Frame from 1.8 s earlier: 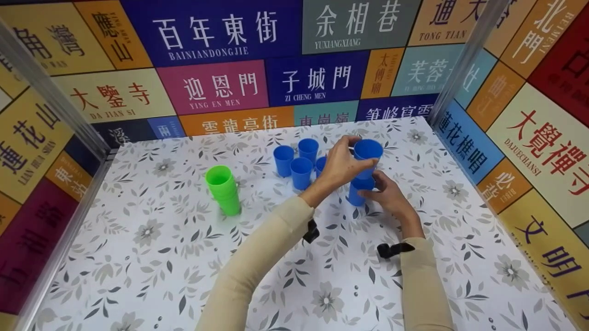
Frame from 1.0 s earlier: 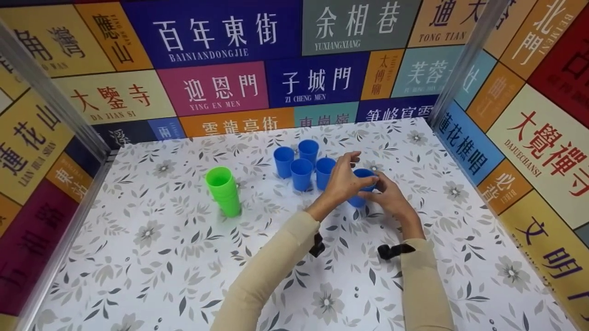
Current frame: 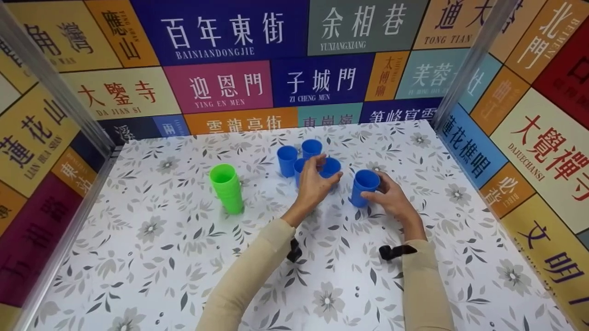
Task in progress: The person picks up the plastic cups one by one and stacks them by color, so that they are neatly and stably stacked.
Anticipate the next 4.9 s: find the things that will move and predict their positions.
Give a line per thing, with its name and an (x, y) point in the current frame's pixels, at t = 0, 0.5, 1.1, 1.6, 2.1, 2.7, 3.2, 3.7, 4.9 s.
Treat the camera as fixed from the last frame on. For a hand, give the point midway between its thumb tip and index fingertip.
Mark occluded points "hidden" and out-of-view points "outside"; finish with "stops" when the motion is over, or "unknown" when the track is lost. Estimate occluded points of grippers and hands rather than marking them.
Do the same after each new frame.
blue plastic cup: (329, 171) (329, 171) (328, 171) (329, 171) (331, 171) (335, 165) (342, 159) (351, 155) (370, 166)
left hand: (339, 160) (333, 172) (335, 168) (335, 162) (338, 163) (341, 155) (347, 149) (356, 144) (376, 154)

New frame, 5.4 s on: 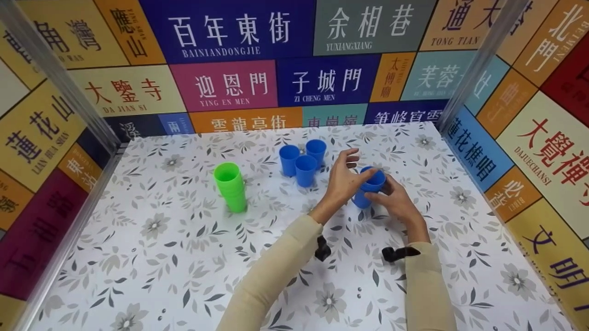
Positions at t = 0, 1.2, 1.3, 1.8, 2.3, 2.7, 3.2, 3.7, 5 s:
blue plastic cup: (306, 170) (306, 170) (306, 170) (306, 170) (305, 170) (305, 170) (306, 169) (309, 170) (322, 169)
left hand: (372, 154) (323, 159) (319, 159) (307, 164) (307, 165) (308, 163) (310, 164) (313, 163) (328, 158)

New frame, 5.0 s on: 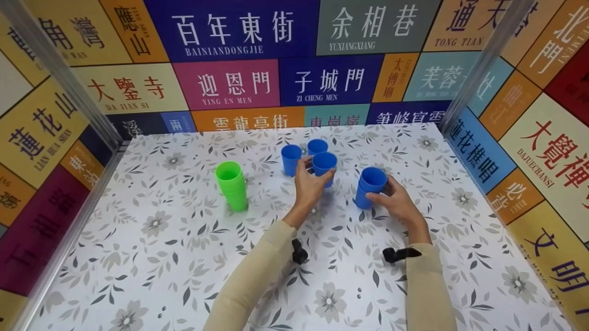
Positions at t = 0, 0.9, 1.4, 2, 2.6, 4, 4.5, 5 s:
blue plastic cup: (324, 169) (354, 151) (368, 151) (376, 160) (374, 177) stops
left hand: (330, 158) (360, 139) (374, 142) (382, 150) (370, 150) (303, 132) (298, 139) (297, 147)

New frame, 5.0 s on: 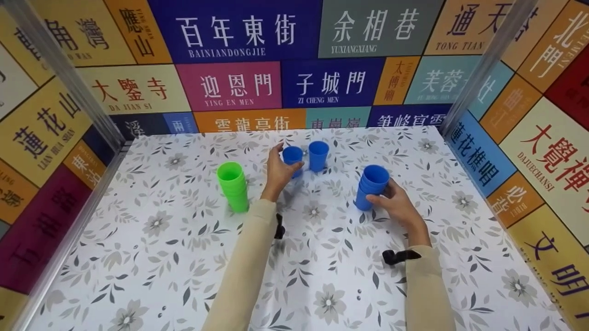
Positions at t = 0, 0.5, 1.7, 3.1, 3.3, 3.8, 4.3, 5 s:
blue plastic cup: (293, 160) (293, 159) (297, 155) (350, 147) (361, 148) (378, 156) (382, 162) (375, 174)
left hand: (298, 148) (299, 149) (302, 143) (358, 132) (369, 133) (387, 141) (392, 148) (372, 141)

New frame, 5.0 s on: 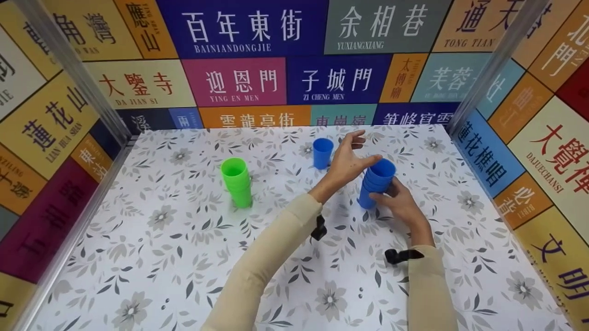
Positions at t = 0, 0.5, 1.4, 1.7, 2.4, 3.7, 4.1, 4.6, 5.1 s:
blue plastic cup: (322, 153) (322, 153) (322, 153) (322, 153) (325, 152) (328, 155) (331, 159) (333, 154) (346, 147)
left hand: (377, 139) (346, 130) (329, 127) (326, 130) (329, 141) (334, 145) (338, 148) (342, 142) (355, 136)

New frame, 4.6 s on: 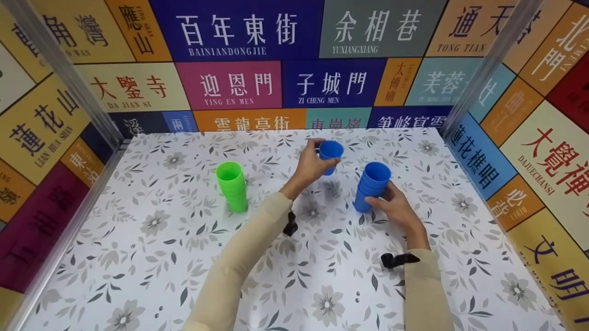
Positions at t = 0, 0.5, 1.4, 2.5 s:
blue plastic cup: (329, 157) (342, 151) (372, 143) (378, 172)
left hand: (337, 146) (350, 140) (380, 131) (387, 145)

